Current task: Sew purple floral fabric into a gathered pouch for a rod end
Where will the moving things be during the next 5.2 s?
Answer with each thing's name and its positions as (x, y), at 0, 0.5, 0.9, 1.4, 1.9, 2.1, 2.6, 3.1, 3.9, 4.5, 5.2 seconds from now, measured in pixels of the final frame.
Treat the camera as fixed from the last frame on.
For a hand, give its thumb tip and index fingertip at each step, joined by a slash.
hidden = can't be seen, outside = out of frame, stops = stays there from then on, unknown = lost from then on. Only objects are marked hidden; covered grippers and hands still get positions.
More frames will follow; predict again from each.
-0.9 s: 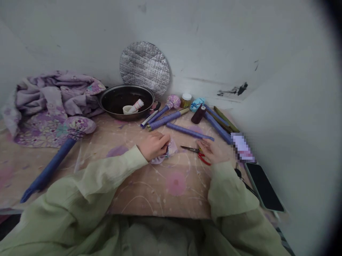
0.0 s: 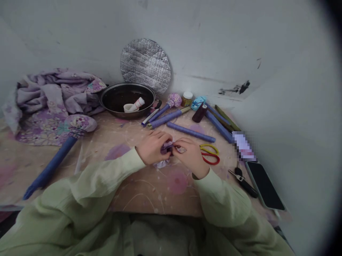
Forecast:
gathered purple floral fabric pouch: (165, 154) (167, 156) (169, 152) (169, 152) (171, 155) (169, 154) (170, 139) (169, 136) (166, 150) (165, 146) (160, 149)
sewing needle with thread: hidden hidden (177, 145) (177, 147) (186, 138) (211, 120) hidden hidden hidden (184, 131) (169, 145)
left hand: (169, 151)/(171, 143) (170, 149)/(171, 146) (174, 147)/(176, 144) (177, 150)/(177, 146) (176, 146)/(176, 144) (175, 145)/(176, 144) (171, 138)/(174, 137) (171, 139)/(173, 136) (171, 140)/(172, 139) (168, 138)/(169, 138) (165, 134)/(163, 133)
right hand: (174, 148)/(171, 149) (177, 148)/(175, 149) (180, 148)/(177, 146) (180, 148)/(178, 151) (190, 139)/(187, 140) (212, 121)/(209, 121) (205, 107)/(207, 109) (206, 108)/(206, 109) (199, 115)/(197, 119) (195, 124)/(193, 127) (174, 146)/(174, 148)

